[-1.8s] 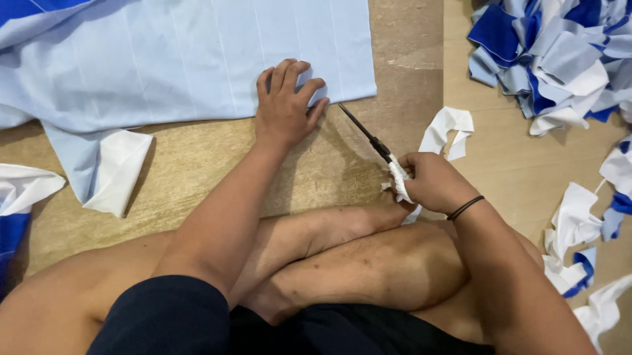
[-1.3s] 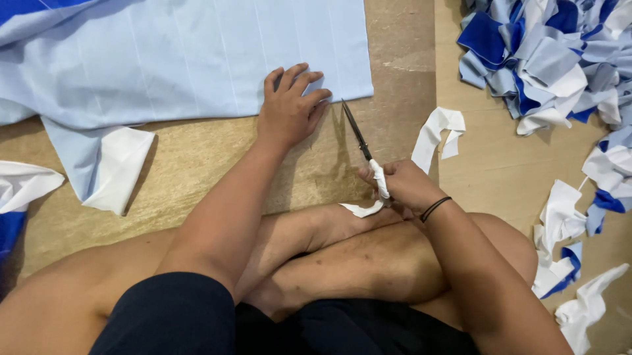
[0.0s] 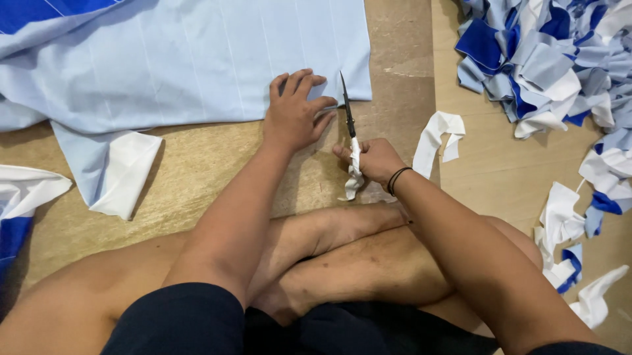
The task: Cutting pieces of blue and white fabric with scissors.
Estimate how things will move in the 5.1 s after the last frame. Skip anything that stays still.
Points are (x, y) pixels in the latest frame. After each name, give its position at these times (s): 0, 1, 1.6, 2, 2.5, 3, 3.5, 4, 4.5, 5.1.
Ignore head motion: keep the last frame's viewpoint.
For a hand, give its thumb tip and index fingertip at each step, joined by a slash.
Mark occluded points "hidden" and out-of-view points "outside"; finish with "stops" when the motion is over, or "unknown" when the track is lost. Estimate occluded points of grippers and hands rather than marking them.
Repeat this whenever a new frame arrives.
black scissors with white-wrapped handles: (351, 126) (344, 73) (340, 49) (336, 23) outside outside outside (403, 0) (359, 140) (332, 152)
long light and dark blue fabric strip: hidden hidden hidden hidden hidden hidden hidden outside (426, 60) (426, 60)
left hand: (332, 116)/(331, 107) (327, 113)/(326, 104) (327, 111)/(327, 101) (326, 111)/(325, 102) (326, 109)/(327, 101) (326, 109)/(326, 100) (323, 112)/(324, 102) (327, 114)/(326, 101) (322, 120)/(332, 108) (312, 100)/(311, 87)
right hand: (335, 147)/(347, 165) (331, 90)/(338, 113) (324, 69)/(343, 88) (319, 42)/(333, 59) outside/(333, 26) outside/(330, 3) outside outside/(382, 23) (334, 148)/(337, 165) (316, 168)/(330, 192)

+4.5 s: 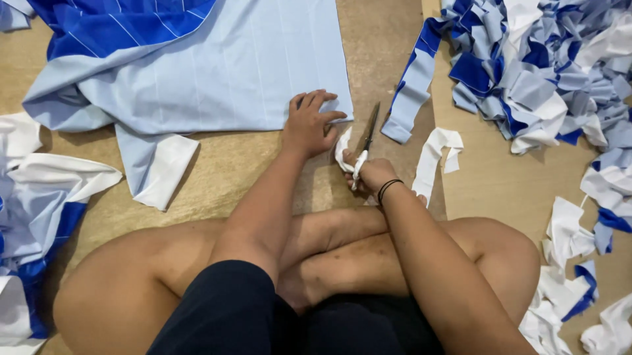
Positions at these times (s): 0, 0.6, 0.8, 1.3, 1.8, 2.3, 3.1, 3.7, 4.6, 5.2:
black scissors with white-wrapped handles: (365, 146) (342, 155) (340, 155) (339, 145) (337, 127) (333, 103) (327, 72) (321, 39) (313, 11) outside
left hand: (333, 129)/(341, 118) (323, 112)/(323, 101) (325, 113)/(323, 103) (325, 114)/(321, 104) (324, 112)/(320, 102) (324, 116)/(316, 100) (319, 113)/(314, 95) (323, 110)/(314, 100) (320, 105)/(313, 95) (319, 106)/(313, 96)
right hand: (344, 153)/(347, 170) (327, 169)/(341, 193) (323, 173)/(336, 193) (323, 168)/(344, 184) (323, 143)/(341, 162) (317, 123)/(341, 140) (312, 87)/(327, 105) (303, 52)/(324, 74) (295, 23)/(314, 39) outside/(313, 18)

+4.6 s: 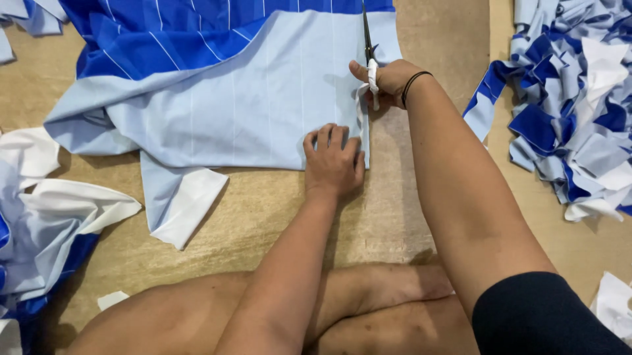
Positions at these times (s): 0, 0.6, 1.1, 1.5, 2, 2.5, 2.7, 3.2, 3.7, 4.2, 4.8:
black scissors with white-wrapped handles: (369, 52) (368, 21) (408, 36) (429, 139) (371, 218) (362, 224) (349, 211) (347, 204) (345, 187) (345, 180) (347, 148)
folded light and dark blue fabric strip: hidden hidden (428, 33) (453, 133) (421, 174) stops
left hand: (362, 154)/(355, 141) (360, 154)/(354, 142) (361, 153)/(354, 141) (361, 154)/(355, 141) (330, 160)/(332, 147) (329, 159)/(327, 147) (329, 159)/(327, 145) (328, 159)/(324, 144) (332, 159)/(323, 144) stops
right hand: (348, 64)/(364, 79) (344, 34)/(366, 56) (383, 32)/(391, 61) (408, 139)/(410, 161) (360, 238)/(370, 256) (346, 242)/(369, 266) (333, 229)/(350, 254) (327, 219)/(339, 241) (322, 208)/(339, 229) (324, 198)/(339, 220) (326, 165)/(338, 187)

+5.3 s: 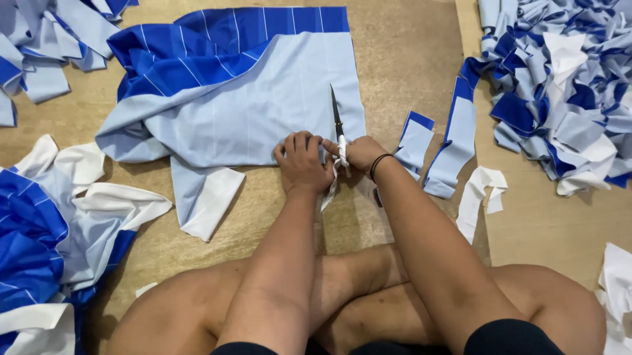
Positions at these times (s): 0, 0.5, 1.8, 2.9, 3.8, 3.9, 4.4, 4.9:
black scissors with white-wrapped handles: (339, 126) (336, 100) (332, 60) (378, 77) (400, 123) (398, 128) (401, 121) (400, 108)
large light and dark blue striped fabric: (234, 96) (234, 96) (234, 96) (234, 96) (234, 96) (234, 96) (234, 96) (221, 86)
crumpled light and dark blue fabric strip: hidden hidden hidden (385, 55) (491, 160) stops
left hand: (329, 158)/(319, 141) (328, 156)/(317, 142) (325, 153)/(316, 140) (329, 155)/(319, 142) (331, 155)/(320, 144) (330, 155)/(320, 143) (331, 152)/(314, 121) (332, 140)/(309, 105)
right hand: (322, 142)/(340, 161) (316, 115)/(338, 138) (309, 66)/(328, 85) (356, 85)/(369, 101) (405, 157)/(420, 160) (405, 154)/(417, 154) (409, 156)/(412, 158) (402, 142)/(415, 131)

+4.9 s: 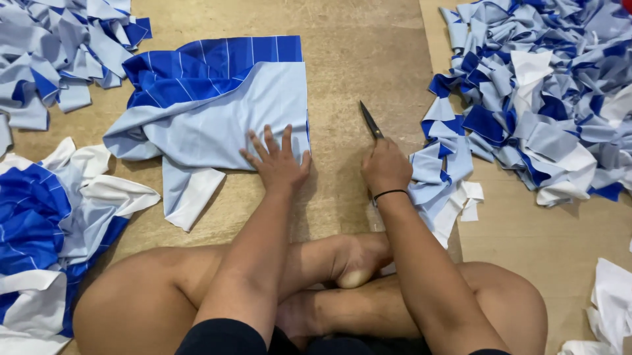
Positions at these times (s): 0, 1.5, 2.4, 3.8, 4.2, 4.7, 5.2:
black scissors with white-wrapped handles: (376, 133) (382, 158) stops
large light and dark blue striped fabric: (215, 110) (219, 131) (214, 136) (235, 165) (296, 198) (277, 133) (258, 82)
left hand: (305, 153)/(286, 126) (273, 115)/(254, 92) (276, 149)/(247, 152) (216, 159)/(230, 143) (44, 245)/(63, 188) (162, 44)/(154, 46) (187, 109)/(149, 98)
right hand: (365, 154)/(378, 146) (304, 199)/(303, 174) (306, 197)/(308, 169) (360, 186)/(361, 187) (578, 180)/outside (429, 57)/(438, 31) (385, 103)/(396, 89)

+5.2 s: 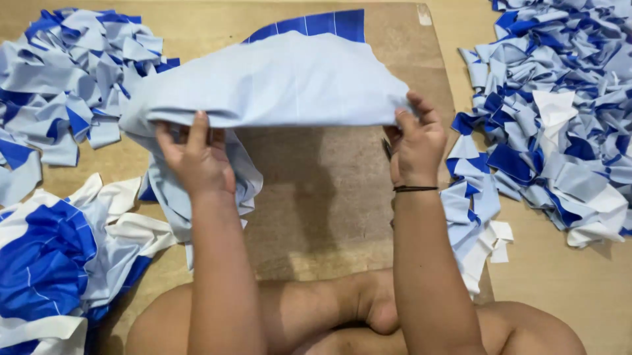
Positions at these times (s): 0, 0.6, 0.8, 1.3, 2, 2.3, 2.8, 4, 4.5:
large light and dark blue striped fabric: (272, 89) (248, 133) (251, 136) (249, 131) (252, 133) (254, 143) stops
left hand: (202, 116)/(165, 105) (227, 185)/(197, 185) (228, 190)/(200, 190) (233, 180)/(199, 189) (332, 197)/(320, 169) (332, 202)/(321, 178) (331, 204)/(320, 185) (312, 178)/(290, 156) (316, 181)/(286, 155)
right hand: (399, 110)/(411, 96) (357, 165)/(367, 158) (364, 166)/(373, 162) (362, 164)/(371, 160) (360, 169)/(373, 171) (346, 180)/(354, 175) (347, 182)/(353, 181) (342, 186)/(352, 173) (343, 185)/(356, 173)

